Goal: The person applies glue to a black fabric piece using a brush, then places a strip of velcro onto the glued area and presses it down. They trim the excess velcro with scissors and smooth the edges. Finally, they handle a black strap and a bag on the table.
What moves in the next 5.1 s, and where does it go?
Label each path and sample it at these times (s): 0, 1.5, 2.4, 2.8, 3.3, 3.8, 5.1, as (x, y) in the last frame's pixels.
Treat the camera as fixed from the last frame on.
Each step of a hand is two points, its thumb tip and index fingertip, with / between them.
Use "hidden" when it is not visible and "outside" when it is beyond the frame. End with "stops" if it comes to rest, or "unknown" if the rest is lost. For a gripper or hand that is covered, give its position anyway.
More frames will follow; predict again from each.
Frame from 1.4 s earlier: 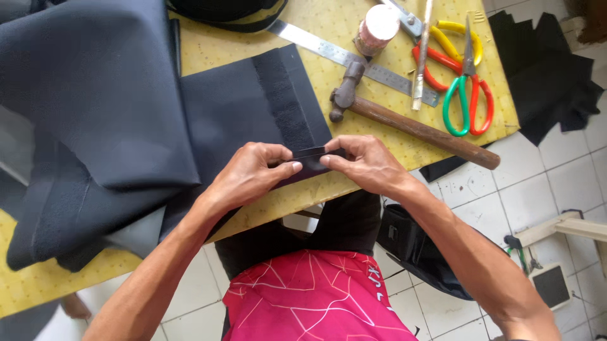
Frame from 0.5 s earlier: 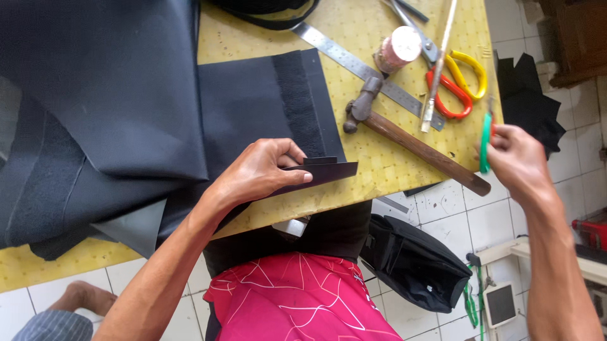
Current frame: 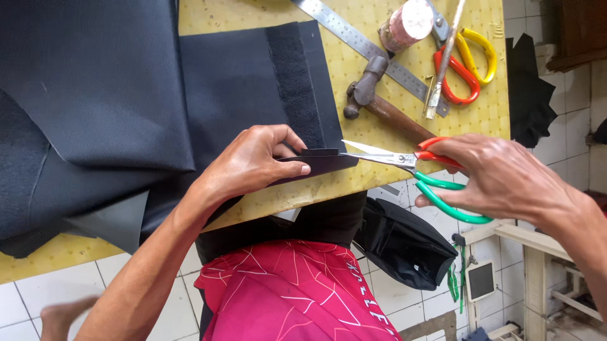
scissors with red and green handles: (414, 162) (388, 163) (381, 163) (374, 163) (409, 136) (451, 109) (454, 95)
long black fabric panel: (185, 118) (187, 119) (186, 120) (187, 120) (188, 120) (194, 134) (196, 130)
small black velcro offcut: (321, 152) (320, 158) (320, 159) (320, 159) (314, 149) (307, 138) (307, 138)
left hand: (308, 170)/(305, 157) (306, 174)/(302, 162) (307, 176)/(302, 165) (306, 176)/(304, 164) (307, 194)/(309, 188) (314, 225)/(318, 201) (274, 49)/(269, 39)
right hand: (422, 203)/(422, 146) (407, 188)/(402, 153) (397, 191)/(396, 153) (391, 181)/(389, 153) (415, 171)/(422, 131) (454, 137)/(471, 110) (296, 127)/(292, 115)

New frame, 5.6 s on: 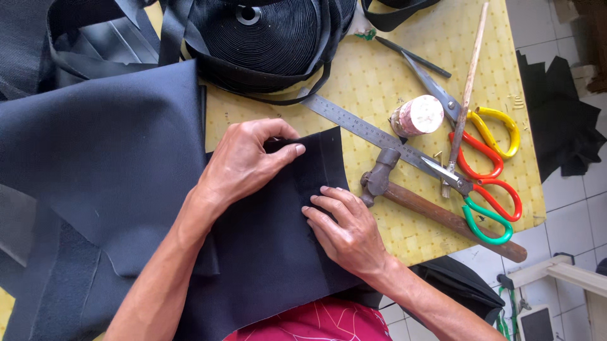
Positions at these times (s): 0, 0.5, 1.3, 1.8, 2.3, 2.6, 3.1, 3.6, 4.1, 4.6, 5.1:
scissors with red and green handles: (467, 188) (467, 188) (470, 190) (482, 157) (398, 129) (391, 129) (390, 132) (393, 134) (398, 136) (390, 135) (388, 136)
right hand: (308, 218)/(304, 210) (331, 228)/(326, 222) (484, 219)/(484, 193) (475, 207)/(503, 138) (411, 153)/(424, 110) (409, 152)/(418, 109) (413, 146)/(412, 110) (418, 150)/(408, 111) (426, 154)/(419, 115) (414, 147)/(405, 113) (413, 156)/(413, 115)

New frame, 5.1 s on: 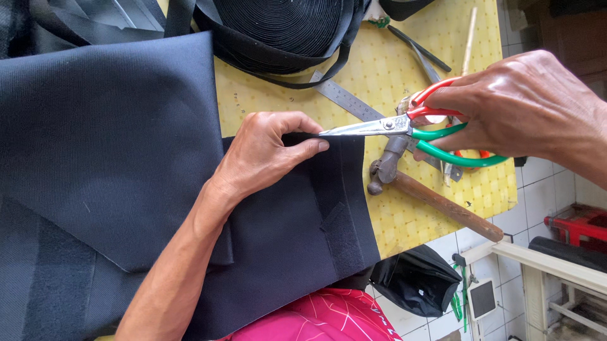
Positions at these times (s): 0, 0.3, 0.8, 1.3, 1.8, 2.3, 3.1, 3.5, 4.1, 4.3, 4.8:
scissors with red and green handles: (406, 125) (426, 105) (527, 175) (481, 179) (490, 187) stops
wooden-handled hammer: (433, 199) (433, 199) (433, 199) (433, 199) (427, 194) (401, 175) (357, 175) (370, 225) (392, 295) (381, 277) (366, 155)
long black fabric panel: (234, 227) (234, 226) (215, 234) stops
small black velcro offcut: (332, 217) (332, 217) (332, 217) (332, 217) (332, 217) (332, 217) (332, 217) (293, 211) stops
left hand: (324, 145)/(321, 139) (323, 143)/(321, 135) (308, 133)/(312, 102) (325, 191)/(335, 157) (350, 242)/(339, 213) (334, 226)/(330, 218) (335, 227)/(331, 220) (286, 229)/(290, 221) stops
right hand: (430, 145)/(430, 105) (438, 140)/(445, 91) (513, 200)/(542, 178) (495, 202)/(501, 174) (421, 205)/(425, 188) (398, 183)/(396, 163) (353, 182)/(345, 157) (365, 233)/(357, 207) (390, 303)/(381, 278) (374, 284)/(368, 258) (361, 159)/(355, 136)

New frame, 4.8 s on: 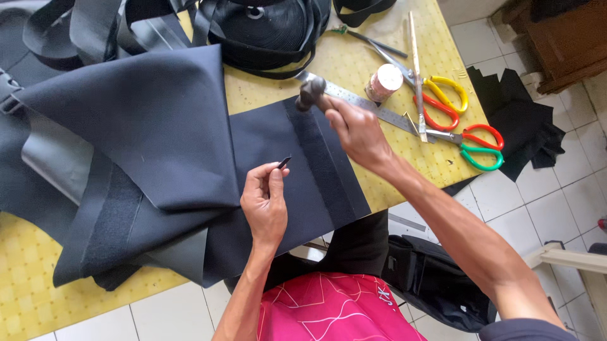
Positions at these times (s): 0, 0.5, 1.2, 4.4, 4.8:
wooden-handled hammer: (334, 112) (380, 165) (432, 176) stops
long black fabric panel: (218, 178) (218, 178) (218, 178) (168, 208) (189, 198)
left hand: (277, 171)/(278, 166) (282, 170)/(282, 165) (280, 317)/(283, 302) unknown
right hand: (329, 113)/(323, 99) (364, 164)/(360, 143) (364, 240)/(361, 233) (337, 137)/(345, 113) (325, 155)/(331, 136)

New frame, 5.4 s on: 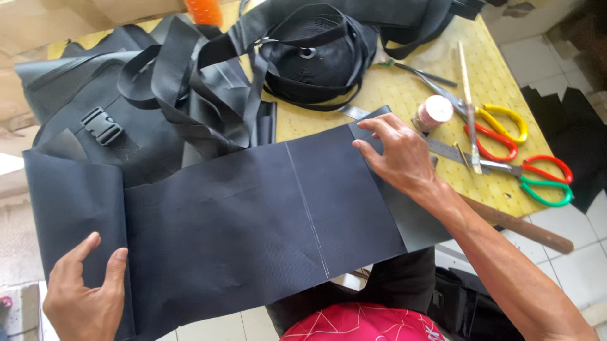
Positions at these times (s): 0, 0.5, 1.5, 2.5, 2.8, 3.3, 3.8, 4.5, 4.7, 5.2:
narrow black webbing strap: (199, 99) (199, 99) (192, 83) (296, 144) (298, 162) (284, 162) (242, 153) (225, 145) (228, 141) (192, 201)
wide black velcro strip: (365, 11) (365, 11) (365, 11) (365, 11) (365, 11) (365, 11) (365, 11) (365, 11) (365, 11) (331, 12)
left hand: (119, 249)/(94, 236) (150, 234)/(126, 223) (243, 91)/(246, 90) (301, 147)/(305, 131) (287, 151)/(287, 133) (203, 156)/(189, 136) (231, 151)/(216, 141) (233, 132)/(232, 140) (225, 139)/(228, 152) (111, 228)/(121, 239)
right hand: (357, 143)/(360, 128) (323, 182)/(325, 166) (330, 176)/(329, 170) (330, 136)/(305, 142) (311, 137)/(306, 134) (335, 130)/(324, 126) (259, 147)/(255, 125) (245, 146)/(251, 148) (254, 127)/(257, 124) outside/(377, 20)

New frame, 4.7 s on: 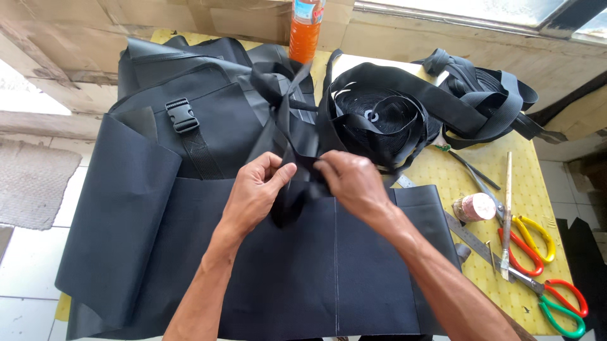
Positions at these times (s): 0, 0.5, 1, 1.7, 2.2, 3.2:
narrow black webbing strap: (294, 169) (247, 213) (297, 204) (295, 206) (313, 195) (304, 207)
wide black velcro strip: (408, 83) (421, 94) (417, 117) (343, 97) (351, 50) (351, 65)
left hand: (291, 166)/(288, 177) (166, 211)/(169, 225) (266, 185)/(250, 163) (311, 147)/(300, 150) (294, 121)/(280, 135) (365, 72)/(342, 59)
right hand: (318, 164)/(319, 161) (453, 92)/(452, 113) (433, 114)/(431, 108) (383, 103)/(367, 84) (393, 35)/(378, 38) (370, 56)/(371, 75)

